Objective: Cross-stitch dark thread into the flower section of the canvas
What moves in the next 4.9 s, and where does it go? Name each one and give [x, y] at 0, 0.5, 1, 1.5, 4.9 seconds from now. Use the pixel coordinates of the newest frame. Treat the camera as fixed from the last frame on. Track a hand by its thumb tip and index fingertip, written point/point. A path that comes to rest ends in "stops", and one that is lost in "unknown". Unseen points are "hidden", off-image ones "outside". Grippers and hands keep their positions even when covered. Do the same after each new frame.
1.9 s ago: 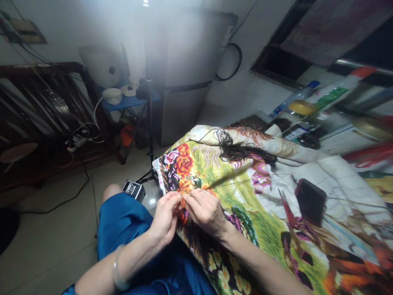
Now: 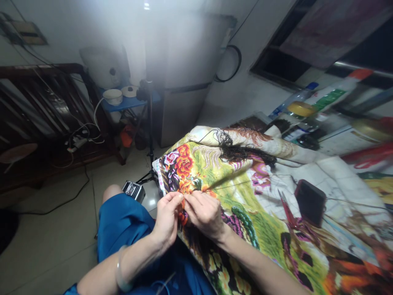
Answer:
large colorful cross-stitch canvas: [263, 217] [263, 217] [263, 217] [263, 217] [266, 241]
left hand: [184, 194]/[181, 198] [185, 194]/[180, 199] [181, 193]/[178, 199] [185, 195]/[182, 199] [181, 210]/[182, 202]
right hand: [187, 198]/[184, 200] [187, 196]/[184, 195] [190, 195]/[185, 191] [191, 193]/[187, 190] unknown

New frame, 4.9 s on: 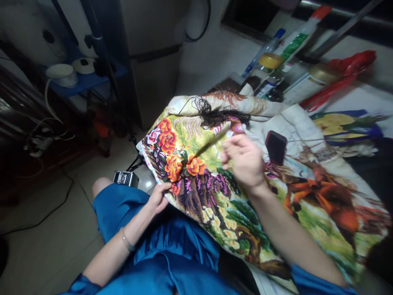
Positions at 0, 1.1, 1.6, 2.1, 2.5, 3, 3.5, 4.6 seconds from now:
large colorful cross-stitch canvas: [246, 187] [245, 169] [249, 177] [250, 192] [249, 192] [261, 188] [257, 173] [253, 178]
needle with dark thread: hidden [211, 107] [209, 108] [216, 119] [216, 124] [210, 122] [210, 119] [192, 129]
left hand: [174, 184]/[174, 177] [158, 146]/[158, 140] [180, 174]/[181, 164] [195, 153]/[195, 151] [189, 152]/[190, 152] [187, 153]/[187, 150] [176, 169]/[179, 153] [166, 165]/[175, 157]

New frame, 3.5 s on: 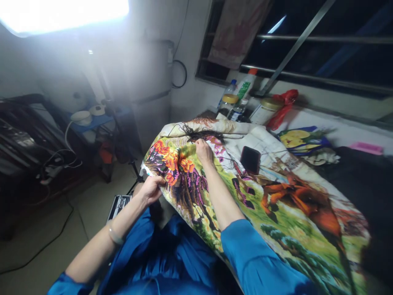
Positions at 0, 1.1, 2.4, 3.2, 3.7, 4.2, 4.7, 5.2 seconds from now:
needle with dark thread: [196, 143] [180, 150] hidden [179, 182] [177, 182] [176, 181] stops
left hand: [166, 183]/[168, 170] [159, 181]/[166, 174] [167, 189]/[169, 193] [181, 174]/[180, 171] stops
right hand: [197, 144]/[194, 146] [180, 151]/[178, 155] [175, 219]/[170, 221] [181, 181]/[177, 184] [180, 180]/[175, 185] stops

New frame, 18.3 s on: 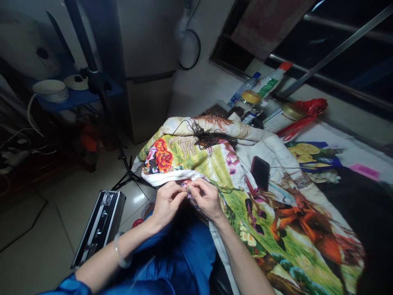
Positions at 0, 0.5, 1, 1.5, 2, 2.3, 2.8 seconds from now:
needle with dark thread: [187, 191] [169, 207] [185, 201] [185, 194] [184, 193] stops
left hand: [186, 193]/[187, 197] [167, 205]/[164, 207] [181, 186]/[182, 183] [186, 181]/[183, 178] stops
right hand: [191, 185]/[190, 190] [187, 193]/[186, 201] [190, 202]/[186, 197] [185, 195]/[182, 197] [184, 195]/[181, 196] [182, 194]/[180, 198] [180, 192]/[179, 198]

